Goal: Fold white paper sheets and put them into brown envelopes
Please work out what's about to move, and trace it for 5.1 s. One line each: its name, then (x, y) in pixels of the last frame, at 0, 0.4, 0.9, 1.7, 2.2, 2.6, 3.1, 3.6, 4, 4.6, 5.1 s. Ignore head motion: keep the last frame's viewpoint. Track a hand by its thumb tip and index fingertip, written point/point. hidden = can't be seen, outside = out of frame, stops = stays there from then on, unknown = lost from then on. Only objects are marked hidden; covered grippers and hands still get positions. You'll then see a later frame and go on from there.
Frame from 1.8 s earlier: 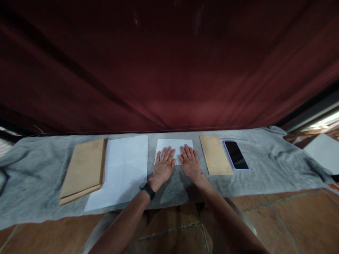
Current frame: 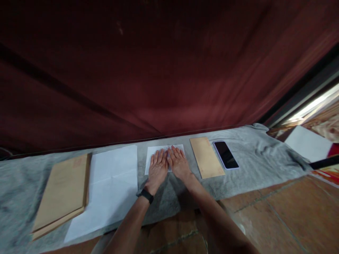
left hand: (165, 163)/(167, 153) (164, 161)/(163, 152) (161, 161)/(158, 152) (165, 163)/(164, 154) (170, 176)/(170, 164) (169, 180)/(169, 168) (163, 169)/(162, 160) (166, 162)/(163, 154) (157, 164)/(152, 156) (153, 163)/(150, 155) (152, 164)/(154, 154)
right hand: (169, 158)/(169, 150) (171, 158)/(171, 150) (174, 158)/(176, 149) (171, 163)/(171, 154) (172, 164)/(171, 154) (173, 163)/(170, 154) (169, 164)/(168, 156) (172, 163)/(171, 154) (179, 160)/(181, 151) (184, 157)/(186, 151) (179, 157)/(180, 149)

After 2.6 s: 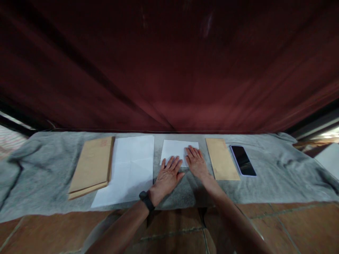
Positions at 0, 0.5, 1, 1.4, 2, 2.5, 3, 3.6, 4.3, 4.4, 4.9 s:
folded white paper sheet: (181, 153) (180, 153) (180, 152) (181, 153) (181, 153) (180, 158) (180, 160) (179, 159) (183, 159) (184, 157) (182, 165)
left hand: (182, 173)/(183, 162) (177, 162)/(176, 153) (180, 156)/(178, 148) (171, 156)/(167, 148) (168, 155)/(166, 147) (169, 155)/(170, 146) (162, 159)/(164, 156) (163, 155)/(166, 149) (170, 148)/(163, 141) (171, 153)/(163, 143) (170, 164)/(169, 148)
right hand: (186, 158)/(185, 149) (183, 159)/(182, 151) (186, 158)/(185, 149) (193, 156)/(195, 148) (198, 154)/(200, 149) (193, 153)/(195, 145) (195, 153)/(195, 146) (184, 163)/(185, 154) (195, 159)/(194, 161) (195, 160)/(194, 161) (196, 164)/(196, 159)

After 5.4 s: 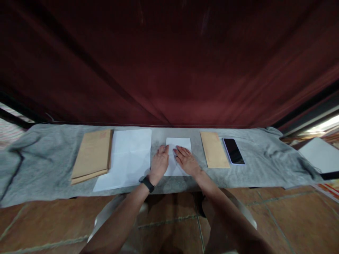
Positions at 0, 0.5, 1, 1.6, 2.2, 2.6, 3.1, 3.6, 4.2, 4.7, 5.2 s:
left hand: (167, 156)/(169, 146) (186, 182)/(184, 170) (187, 188)/(188, 171) (187, 188)/(189, 173) (188, 189)/(186, 175) (188, 189)/(186, 174) (186, 193)/(186, 177) (181, 161)/(180, 151) (177, 157)/(173, 147) (183, 153)/(182, 145) (177, 178)/(177, 165)
right hand: (177, 158)/(173, 151) (174, 159)/(170, 153) (169, 151)/(166, 145) (175, 151)/(173, 144) (180, 164)/(177, 158) (180, 163)/(176, 156) (174, 153)/(170, 147) (179, 171)/(178, 161) (185, 175)/(184, 164) (188, 181)/(185, 169) (181, 173)/(179, 163)

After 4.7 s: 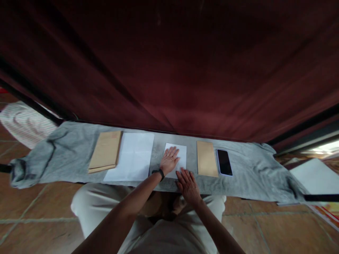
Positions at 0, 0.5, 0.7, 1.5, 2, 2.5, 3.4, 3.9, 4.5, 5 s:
folded white paper sheet: (175, 160) (174, 160) (175, 160) (175, 161) (175, 160) (174, 161) (174, 158) (179, 154) (175, 162) (175, 161)
left hand: (178, 159)/(179, 151) (170, 179)/(171, 169) (167, 173)/(168, 165) (165, 164)/(166, 156) (175, 156)/(175, 149) (173, 158)/(173, 149) (169, 159)/(169, 156) (176, 160)/(175, 153) (166, 165)/(165, 159) (174, 166)/(175, 158)
right hand: (179, 183)/(177, 173) (174, 176)/(173, 167) (174, 176)/(173, 167) (173, 166)/(172, 158) (173, 166)/(172, 158) (178, 154)/(179, 147) (178, 152)/(178, 148) (185, 151)/(183, 153) (184, 162)/(184, 155) (177, 171)/(176, 162)

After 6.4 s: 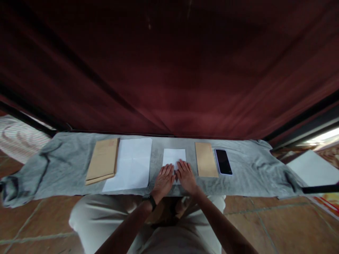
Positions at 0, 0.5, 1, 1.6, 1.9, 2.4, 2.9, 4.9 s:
left hand: (174, 176)/(174, 167) (174, 173)/(170, 163) (172, 178)/(174, 169) (173, 179)/(174, 169) (174, 179)/(175, 169) (171, 186)/(171, 175) (174, 174)/(175, 165) (166, 159)/(165, 157)
right hand: (178, 170)/(176, 162) (179, 175)/(180, 166) (180, 178)/(179, 167) (183, 179)/(181, 169) (184, 180)/(183, 169) (184, 180)/(183, 169) (182, 177)/(181, 168) (186, 155)/(185, 156)

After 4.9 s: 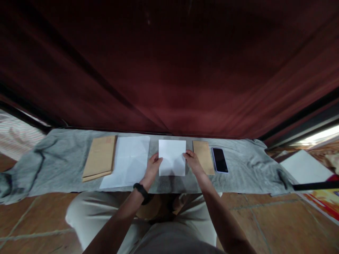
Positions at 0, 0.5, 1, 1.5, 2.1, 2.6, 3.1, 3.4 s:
folded white paper sheet: (172, 157) (173, 157) (171, 167) stops
left hand: (163, 157)/(163, 155) (162, 165)/(167, 161) (156, 175)/(168, 167) (163, 170)/(172, 164) (171, 172)/(173, 164) (166, 184)/(171, 176) (160, 182)/(168, 177) (161, 184)/(167, 179)
right hand: (183, 153)/(182, 154) (186, 165)/(181, 160) (186, 181)/(177, 171) (183, 185)/(176, 176) (181, 185)/(176, 176) (182, 184)/(176, 178) (185, 182)/(178, 177) (185, 182)/(179, 179)

